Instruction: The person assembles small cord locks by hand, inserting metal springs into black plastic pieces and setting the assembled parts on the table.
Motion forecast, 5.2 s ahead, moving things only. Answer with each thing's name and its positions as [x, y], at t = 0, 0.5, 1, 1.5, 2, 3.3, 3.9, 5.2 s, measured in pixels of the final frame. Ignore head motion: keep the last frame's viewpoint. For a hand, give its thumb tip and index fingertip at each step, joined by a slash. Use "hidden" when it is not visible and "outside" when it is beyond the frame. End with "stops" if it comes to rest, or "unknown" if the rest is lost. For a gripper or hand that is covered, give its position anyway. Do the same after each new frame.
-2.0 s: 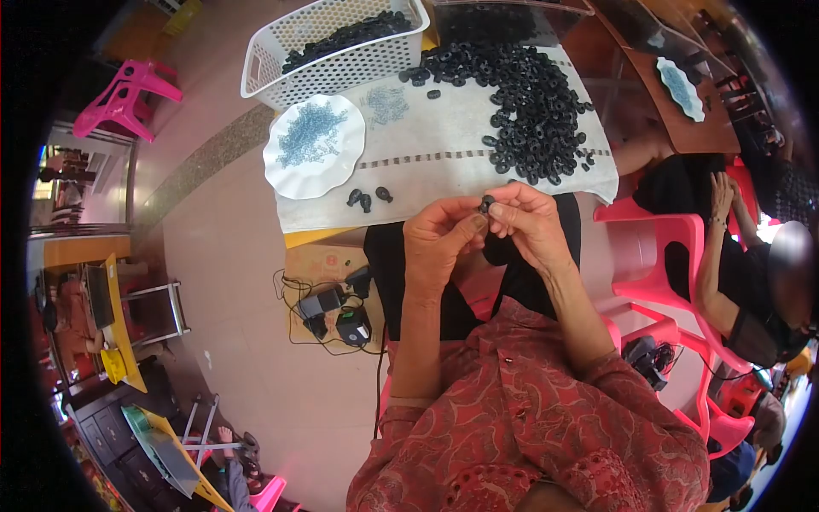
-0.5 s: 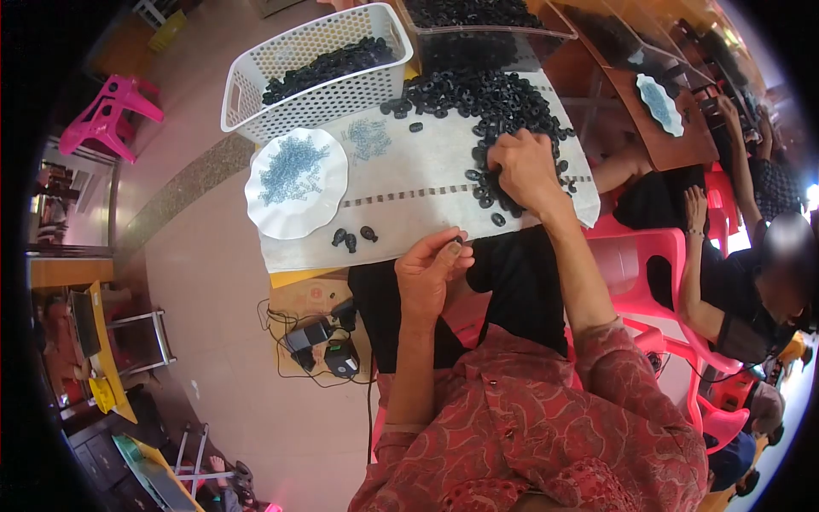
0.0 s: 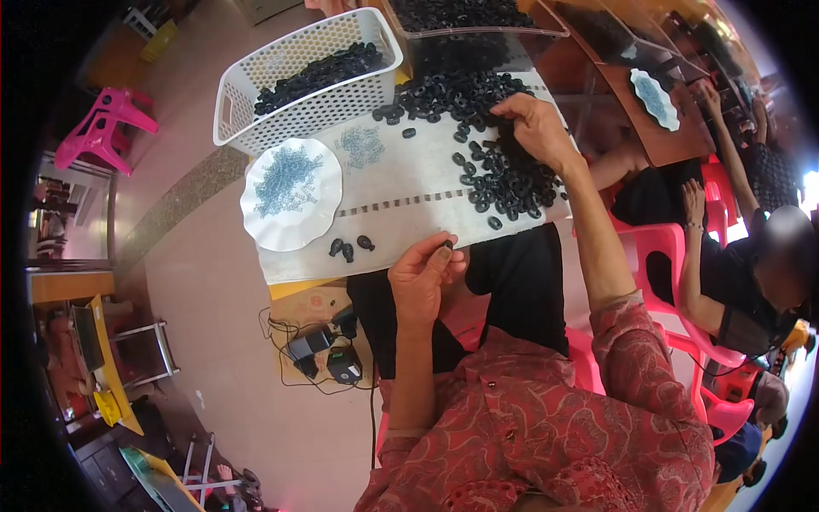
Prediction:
black oval cord lock body: [448, 244] [453, 246] [451, 246] [453, 248] [449, 250] [438, 246] [433, 254] [425, 259]
small black cord lock plunger: hidden hidden hidden hidden [472, 148] [461, 231] [456, 245] [435, 263]
left hand: [443, 251]/[444, 236] [450, 250]/[450, 235] [448, 254]/[448, 238] [450, 255]/[449, 239] [443, 256]/[445, 239] [435, 255]/[431, 233] [430, 260]/[427, 241] [420, 264]/[416, 250]
right hand: [521, 122]/[497, 110] [499, 145]/[473, 140] [502, 139]/[501, 137] [513, 136]/[497, 136] [486, 146]/[480, 141] [466, 239]/[463, 224] [463, 251]/[459, 243] [444, 265]/[439, 259]

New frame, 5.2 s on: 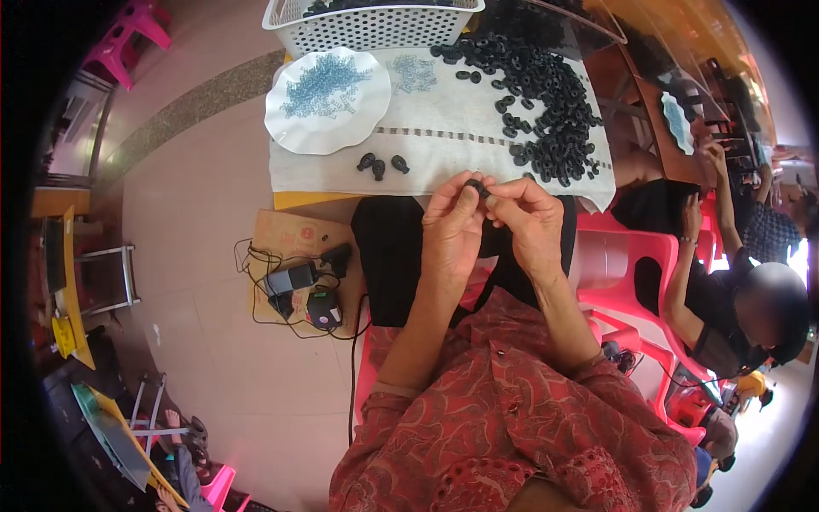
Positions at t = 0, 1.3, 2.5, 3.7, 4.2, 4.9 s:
right hand: [494, 197]/[491, 190] [496, 197]/[495, 193] [495, 198]/[493, 196] [486, 206]/[486, 195] [483, 214]/[486, 201] [484, 213]/[489, 203]

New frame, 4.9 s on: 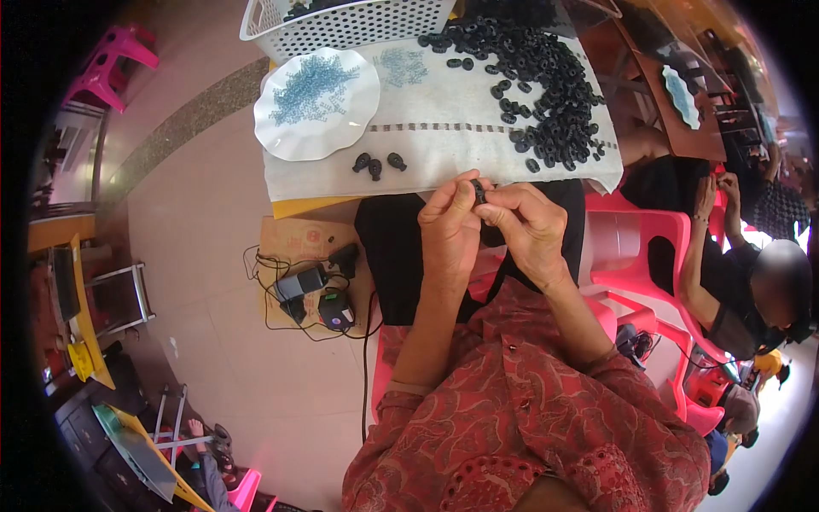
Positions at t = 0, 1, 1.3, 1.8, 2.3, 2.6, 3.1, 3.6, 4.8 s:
black oval cord lock body: [479, 192] [484, 194] [481, 192] [488, 191] [482, 193] [484, 191] [474, 188] [416, 174] [403, 172]
left hand: [463, 184]/[473, 172] [470, 185]/[482, 176] [467, 185]/[480, 175] [476, 188]/[489, 178] [462, 184]/[479, 171] [467, 185]/[482, 173] [459, 183]/[472, 171] [426, 173]/[415, 164] [406, 179]/[397, 165]
right hand: [486, 207]/[491, 196] [486, 208]/[496, 204] [485, 206]/[493, 200] [490, 206]/[499, 202] [490, 207]/[500, 193] [490, 206]/[500, 195] [482, 202]/[489, 189] [502, 193]/[505, 187] [509, 185]/[505, 183]

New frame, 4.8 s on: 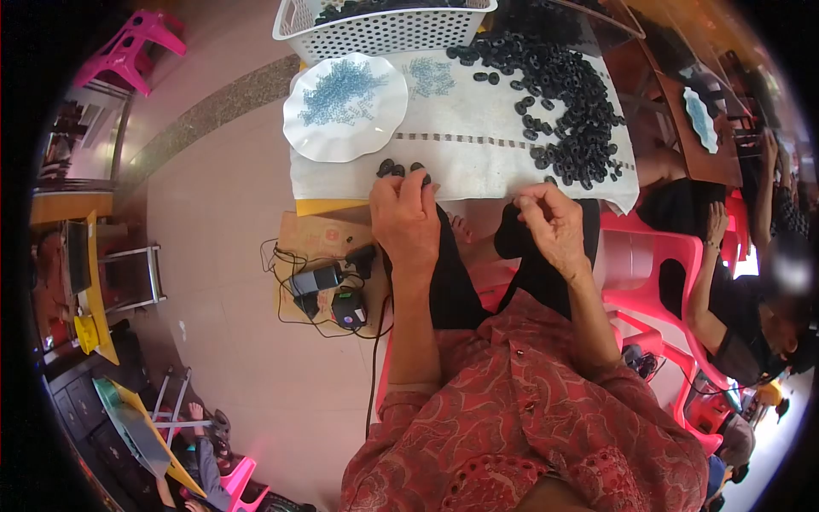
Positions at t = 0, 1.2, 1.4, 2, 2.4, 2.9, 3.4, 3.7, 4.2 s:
black oval cord lock body: [426, 180] [514, 207] [505, 204] [420, 173] stops
left hand: [428, 188]/[420, 173] [505, 207]/[506, 193] [496, 204]/[496, 189] [417, 176]/[413, 166] [413, 175]/[404, 163] [416, 177]/[407, 164] [465, 185]/[463, 175] [480, 188]/[476, 176] [480, 191]/[478, 181]
right hand: [526, 200]/[523, 198] [526, 214]/[525, 212] [519, 212]/[518, 214] [560, 154]/[555, 153] [550, 107]/[538, 96] [592, 113]/[580, 113] [613, 105]/[590, 93] [597, 127]/[590, 127] [587, 75]/[574, 65]

